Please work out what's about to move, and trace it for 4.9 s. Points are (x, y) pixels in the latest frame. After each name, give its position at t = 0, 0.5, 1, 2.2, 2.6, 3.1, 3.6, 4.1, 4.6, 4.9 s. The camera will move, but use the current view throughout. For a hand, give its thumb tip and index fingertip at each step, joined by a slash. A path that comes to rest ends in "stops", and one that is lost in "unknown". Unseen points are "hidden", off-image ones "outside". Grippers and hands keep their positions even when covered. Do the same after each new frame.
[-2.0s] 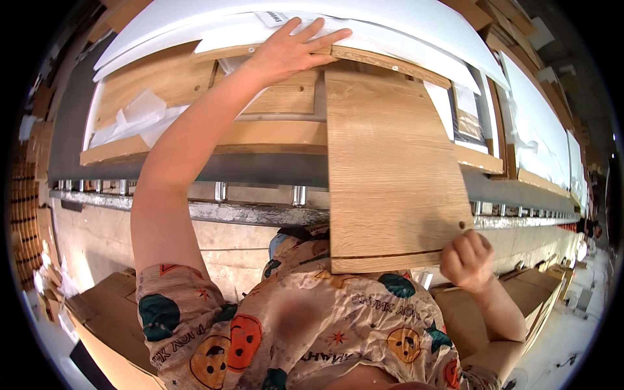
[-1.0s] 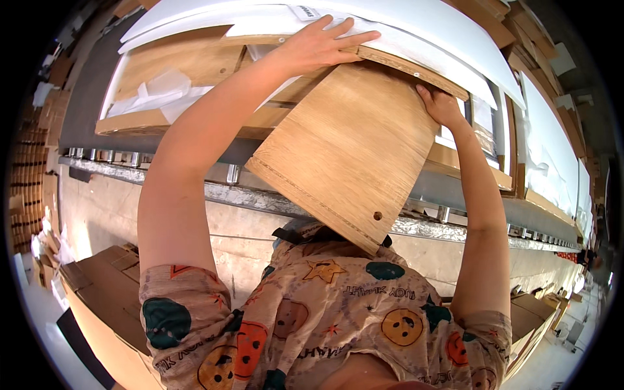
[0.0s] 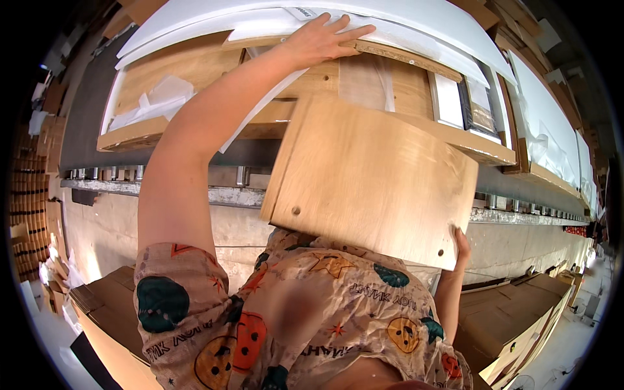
oak panel with drilled holes: (375, 177) (467, 209) (454, 203) (414, 163) (433, 180) (430, 155) (412, 88) (401, 69) (389, 81) (386, 89)
large white foam sheet: (336, 6) outside outside outside outside outside outside outside outside outside
long white foam strip: (268, 19) (348, 10) (368, 17) (355, 5) outside outside outside (266, 8) (270, 16) (268, 17)
thin white board: (400, 39) hidden hidden hidden hidden hidden (409, 25) (399, 29) (401, 39) (397, 44)
oak panel with edge sticker: (409, 58) (387, 50) (384, 35) (317, 16) (369, 22) (400, 32) (418, 40) (422, 52) (420, 67) (416, 71)
oak panel: (255, 42) hidden hidden hidden hidden (255, 18) (258, 18) (262, 26) (267, 39) (265, 43)
left hand: (330, 45)/(353, 47) (326, 42)/(351, 47) (323, 32)/(353, 42) (310, 23)/(346, 32) (315, 19)/(350, 27) (330, 17)/(361, 25) (341, 23)/(367, 29) (343, 32)/(363, 35) (339, 44)/(353, 49) (337, 50)/(346, 52)
right hand: (460, 226)/(450, 216) (462, 271)/(455, 256) (459, 257)/(425, 229) (384, 255)/(405, 247) (417, 257)/(422, 241) (450, 216)/(444, 198) (418, 116)/(418, 112) (414, 80)/(386, 87) (413, 93)/(417, 90) (408, 109)/(417, 94)

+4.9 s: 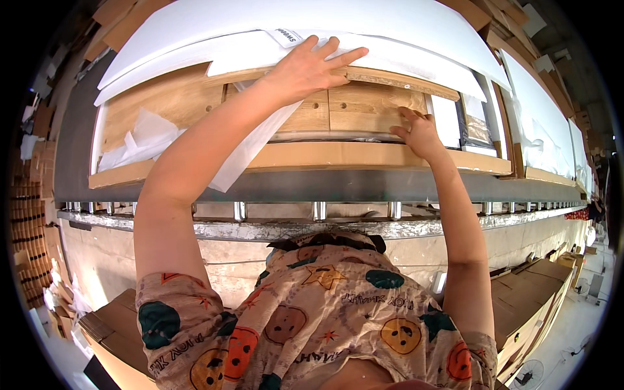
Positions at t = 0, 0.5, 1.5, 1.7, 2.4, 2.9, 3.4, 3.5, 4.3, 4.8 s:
oak panel with drilled holes: (375, 109) (379, 124) (379, 124) (379, 124) (379, 124) (379, 124) hidden hidden hidden hidden
long white foam strip: (244, 44) (245, 58) (233, 75) (233, 75) (267, 72) (215, 78) (227, 129) (232, 130) (275, 132) (284, 126)
thin white board: (385, 60) (367, 81) (345, 86) (341, 89) (353, 82) (339, 80) stops
instruction manual in plastic bag: (288, 37) (290, 55) (311, 60) stops
oak panel with edge sticker: (405, 81) (385, 102) (383, 114) (378, 120) (371, 109) stops
oak panel: (244, 75) (246, 96) (285, 108) (285, 111) (262, 106) stops
left hand: (322, 74)/(331, 76) (316, 100)/(325, 99) (253, 114)/(242, 94) (247, 118)/(239, 98) (315, 97)/(318, 86) (205, 135)/(202, 133) (133, 161)/(124, 143) (136, 158)/(130, 138) (157, 149)/(137, 138) (263, 131)/(254, 105)
right hand: (399, 127)/(407, 109) (419, 127)/(420, 126) (428, 121)/(439, 117) (428, 125)/(434, 117) (445, 128)/(446, 120) (387, 99)/(380, 72) (432, 142)/(419, 116) (426, 143)/(410, 116) (417, 133)/(414, 122) (433, 124)/(432, 124)

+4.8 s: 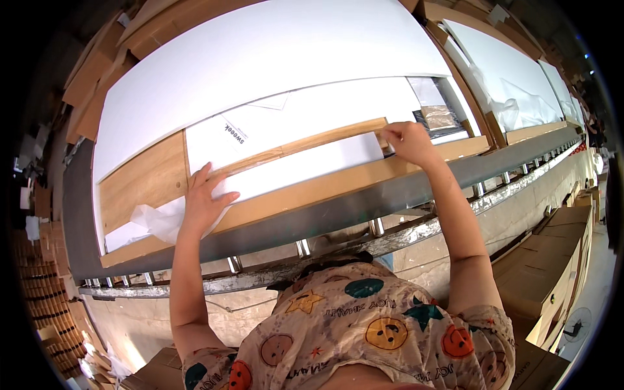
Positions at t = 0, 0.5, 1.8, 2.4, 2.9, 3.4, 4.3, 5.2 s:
large white foam sheet: (258, 54) (258, 54) (255, 53) (251, 39) (237, 23) (239, 28) (273, 66) (247, 20)
thin white board: (297, 115) (300, 116) (308, 105) (308, 105) (308, 105) (308, 105) (308, 105) (289, 93)
left hand: (229, 193)/(215, 172) (238, 197)/(205, 170) (230, 194)/(205, 174) (227, 194)/(203, 186) (230, 190)/(209, 182) (234, 186)/(214, 180) (243, 129)/(241, 104) (156, 92)/(156, 58)
right hand: (386, 132)/(386, 131) (397, 109)/(398, 99) (428, 80)/(418, 56) (421, 38)/(404, 24) (433, 14)/outside (448, 43)/(435, 24) (441, 76)/(427, 64) (396, 122)/(391, 99)

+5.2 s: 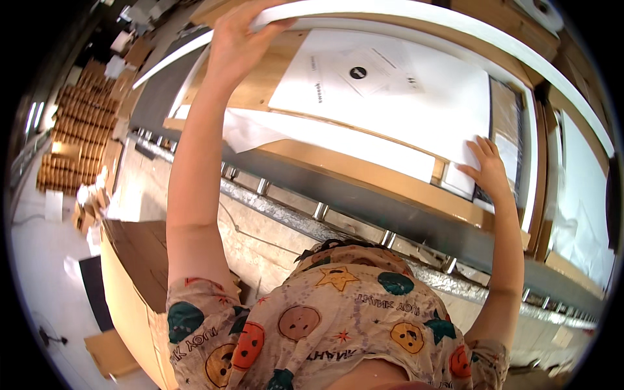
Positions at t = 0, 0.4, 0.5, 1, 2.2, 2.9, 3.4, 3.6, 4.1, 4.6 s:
large white foam sheet: (390, 10) (413, 6) (428, 16) hidden (388, 24) (378, 68) (385, 92) (367, 83) (348, 83) (355, 79)
thin white board: (390, 88) (388, 87) (391, 85) (393, 85) (384, 88) (401, 129) hidden hidden hidden hidden
instruction manual in plastic bag: (358, 73) (358, 73) (359, 74) (362, 73) (354, 75) (344, 103) hidden hidden hidden hidden
left hand: (274, 29)/(283, 6) (267, 23)/(274, 5) (265, 24)/(271, 4) (277, 28)/(279, 8) (275, 39)/(284, 18) (300, 90)/(307, 68) (336, 151)/(334, 122) (304, 122)/(293, 103) (293, 120)/(270, 106) (307, 125)/(287, 105)
right hand: (464, 167)/(471, 144) (471, 155)/(473, 141) (473, 151)/(474, 138) (481, 137)/(483, 125) (472, 150)/(475, 137) (479, 189)/(483, 182) (504, 181)/(511, 171) (493, 170)/(501, 162) (512, 182)/(519, 178) (527, 188)/(530, 194)

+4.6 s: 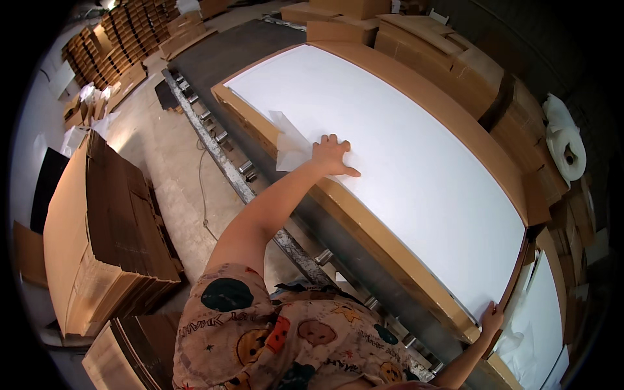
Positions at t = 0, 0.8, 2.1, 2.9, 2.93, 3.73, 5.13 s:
large white foam sheet: (395, 156) (424, 186) (366, 135) stops
short white foam strip: hidden hidden hidden hidden hidden (261, 66) (280, 77)
left hand: (356, 177)/(346, 150) (359, 165)/(355, 139) (290, 298)/(290, 297) (185, 261)/(186, 261) (179, 255)/(180, 256) (183, 146)/(185, 148) (288, 71)/(289, 70)
right hand: (492, 302)/(491, 308) (474, 258)/(484, 252) (450, 270)/(457, 266) (438, 200)/(447, 196) (418, 178)/(427, 172) (250, 92)/(252, 86) (248, 93)/(253, 86)

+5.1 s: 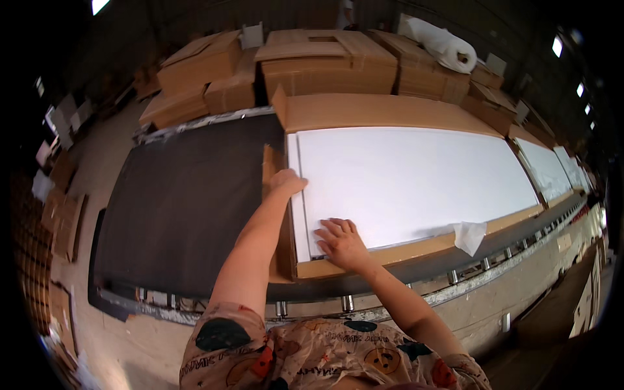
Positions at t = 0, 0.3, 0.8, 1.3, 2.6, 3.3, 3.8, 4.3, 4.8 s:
short white foam strip: (297, 197) (290, 194) (289, 185) (225, 191) (226, 259) stops
long cardboard box: (424, 249) (424, 249) (424, 249) (424, 249) (397, 248) (408, 256) (393, 262) (394, 272) (399, 276)
left hand: (304, 183)/(292, 181) (298, 179)/(281, 179) (294, 180)/(279, 175) (208, 167)/(198, 168) (301, 228)/(304, 223) (306, 231)/(307, 226) (296, 227)/(294, 223) (320, 242)/(295, 226) (309, 251)/(288, 227)
right hand: (322, 245)/(319, 233) (318, 246)/(316, 235) (312, 245)/(311, 234) (325, 241)/(321, 229) (322, 236)/(323, 230) (327, 229)/(325, 227) (313, 232)/(319, 228) (312, 239)/(320, 238) (315, 242)/(317, 238)

